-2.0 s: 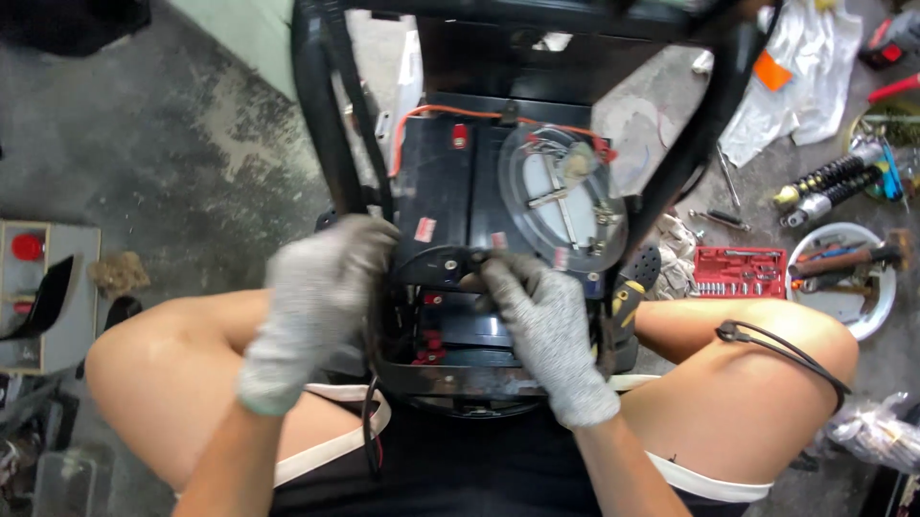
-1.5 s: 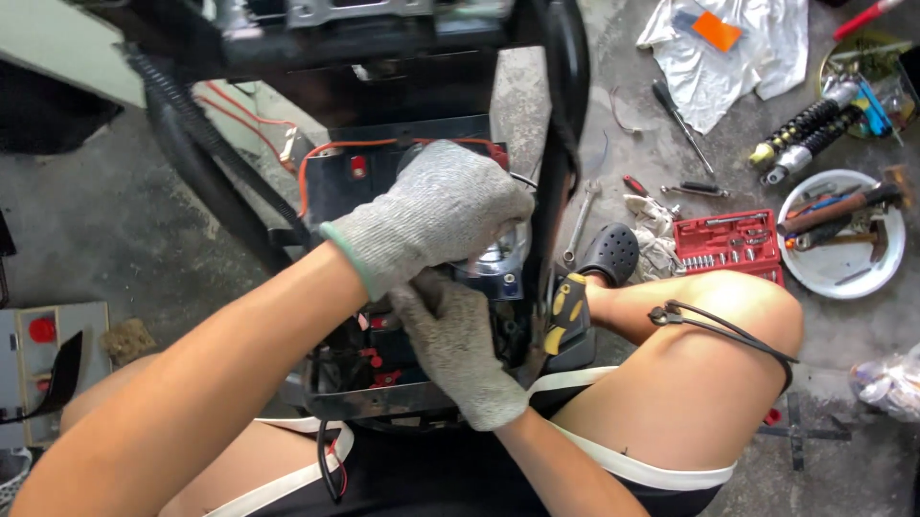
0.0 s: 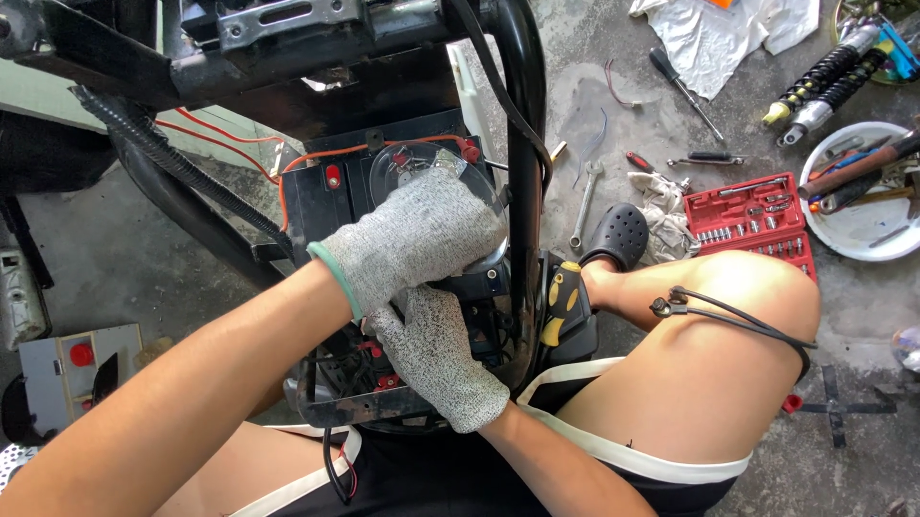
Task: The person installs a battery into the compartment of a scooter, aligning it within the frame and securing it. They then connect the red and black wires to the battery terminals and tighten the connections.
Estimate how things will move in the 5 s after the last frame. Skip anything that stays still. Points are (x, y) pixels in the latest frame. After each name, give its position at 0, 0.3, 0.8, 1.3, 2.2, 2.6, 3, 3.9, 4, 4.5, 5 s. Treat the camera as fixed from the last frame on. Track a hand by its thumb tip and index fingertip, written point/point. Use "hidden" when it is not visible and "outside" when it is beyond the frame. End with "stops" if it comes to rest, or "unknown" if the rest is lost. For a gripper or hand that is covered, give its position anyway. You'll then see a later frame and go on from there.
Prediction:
short black battery cable: hidden (340, 283) (360, 279) (349, 288) (330, 291) (328, 288) (328, 287) (296, 318) (298, 318) (313, 318) hidden
small metal terminal bolt: hidden hidden (356, 289) (352, 290) (344, 291) (358, 290) (357, 287) (300, 318) (302, 318) hidden hidden
left hand: (463, 248)/(470, 242) (454, 243)/(462, 222) (346, 310)/(343, 287) (335, 308)/(333, 291) (340, 303)/(336, 279) (258, 307)/(275, 259) (250, 330)/(255, 301) (273, 350)/(254, 336) (273, 349)/(252, 334) (281, 351)/(261, 330) (299, 343)/(280, 322)
right hand: (367, 305)/(378, 318) (374, 292)/(371, 289) (375, 290)/(371, 285) (365, 300)/(369, 287) (362, 303)/(365, 287) (364, 295)/(366, 293) (361, 293)/(364, 295) (327, 306)/(344, 308) (328, 310)/(347, 311) (328, 310)/(353, 323) (338, 313)/(386, 334)

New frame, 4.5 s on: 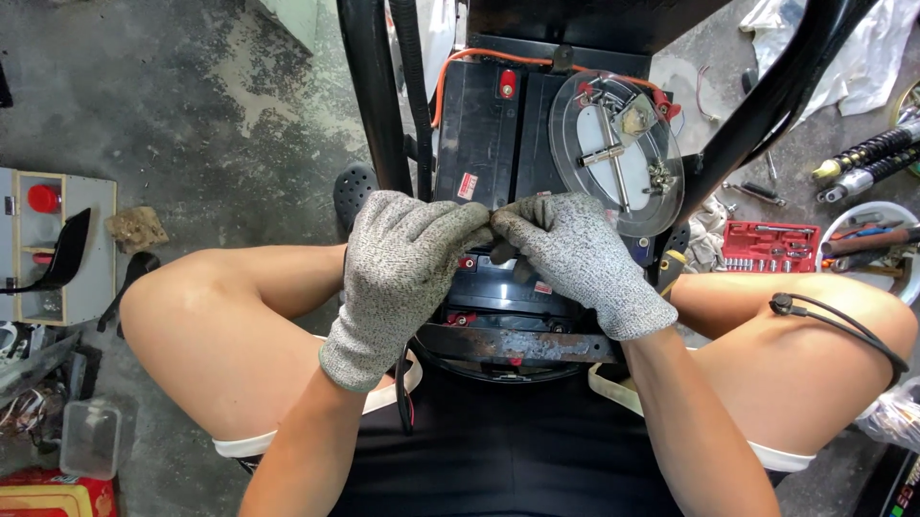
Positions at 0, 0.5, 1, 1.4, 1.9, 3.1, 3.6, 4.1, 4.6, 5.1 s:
short black battery cable: (492, 217) hidden hidden hidden hidden hidden hidden hidden (449, 298) (448, 292)
left hand: (470, 240)/(474, 208) (485, 238)/(485, 208) (500, 239)/(498, 220) (514, 255)/(505, 233) (498, 251)/(507, 230) (495, 239)/(492, 229) (471, 260)/(464, 241) (474, 242)/(464, 232) (491, 247)/(479, 233) (480, 254)/(471, 243)
right hand: (495, 215)/(495, 238) (494, 222)/(523, 260) (552, 356)/(560, 350) (499, 352)/(528, 328) (509, 352)/(510, 337) (510, 342)/(495, 323) (506, 338)/(513, 312) (501, 365)/(506, 349) (488, 395)/(481, 392) (495, 378)/(486, 361)

